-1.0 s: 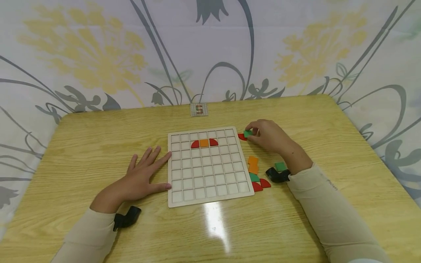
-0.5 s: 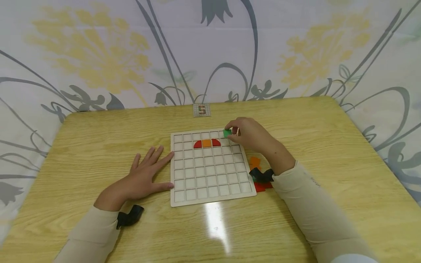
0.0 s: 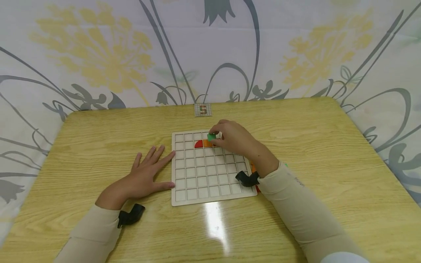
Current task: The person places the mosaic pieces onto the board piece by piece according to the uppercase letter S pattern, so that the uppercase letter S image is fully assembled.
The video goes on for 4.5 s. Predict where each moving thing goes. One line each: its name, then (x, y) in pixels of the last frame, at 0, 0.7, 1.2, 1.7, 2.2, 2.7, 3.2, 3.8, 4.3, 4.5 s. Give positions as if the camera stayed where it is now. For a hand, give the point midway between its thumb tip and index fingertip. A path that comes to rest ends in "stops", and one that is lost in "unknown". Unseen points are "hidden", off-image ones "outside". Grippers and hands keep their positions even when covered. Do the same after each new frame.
green square tile: (212, 137) (202, 153) (202, 154) (199, 153) stops
right hand: (212, 140) (202, 155) (203, 155) (201, 153) (200, 153) (203, 149) (228, 141) (246, 136) stops

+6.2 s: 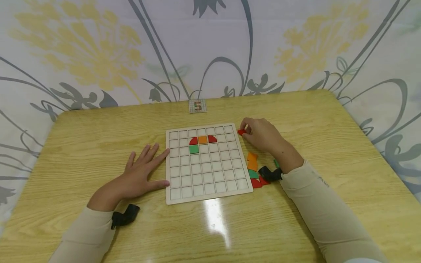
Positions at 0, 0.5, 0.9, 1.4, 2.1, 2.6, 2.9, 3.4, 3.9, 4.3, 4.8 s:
red quarter-circle tile: (241, 132) (238, 128) (222, 126) (206, 131) (192, 145) (193, 156) stops
right hand: (243, 133) (239, 130) (224, 129) (209, 134) (196, 148) (197, 155) (198, 156) (198, 156) (197, 158) stops

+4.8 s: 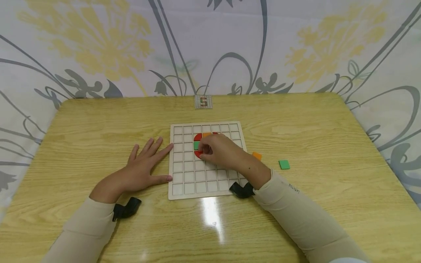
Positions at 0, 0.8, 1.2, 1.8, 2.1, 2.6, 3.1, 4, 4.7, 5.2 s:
orange square tile: (257, 156) hidden hidden (258, 157) (258, 158) (257, 158) (259, 156) (256, 148) (234, 145) (214, 143)
right hand: (202, 156) (220, 152) (239, 156) (256, 161) (259, 160) (258, 157) (261, 157) (257, 150) (235, 147) (216, 145)

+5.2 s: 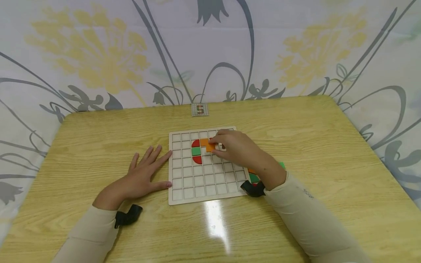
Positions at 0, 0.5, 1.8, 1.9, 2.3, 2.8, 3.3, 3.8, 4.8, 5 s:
orange square tile: (210, 148) (206, 157) stops
right hand: (213, 149) (208, 158) (209, 160) (209, 160) (208, 160) (221, 149) (250, 155) (259, 172) (264, 185) (264, 184)

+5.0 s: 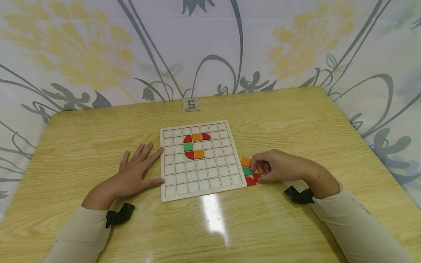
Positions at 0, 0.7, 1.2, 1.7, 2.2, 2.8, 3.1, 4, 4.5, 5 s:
red quarter-circle tile: (257, 177) (256, 173) (256, 172) (256, 169) (244, 156) (223, 145) (215, 144) (209, 151) stops
right hand: (257, 178) (256, 174) (255, 173) (254, 170) (245, 158) (224, 145) (216, 144) (209, 152) stops

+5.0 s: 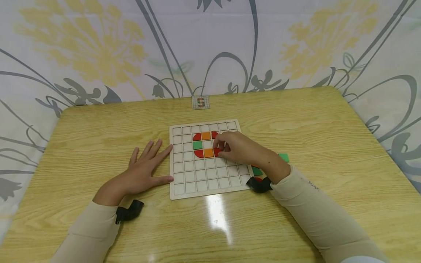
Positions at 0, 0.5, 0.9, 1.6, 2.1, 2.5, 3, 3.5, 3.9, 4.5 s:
right hand: (218, 153) (218, 152) (218, 152) (229, 145) (246, 149) (255, 156) (258, 161) stops

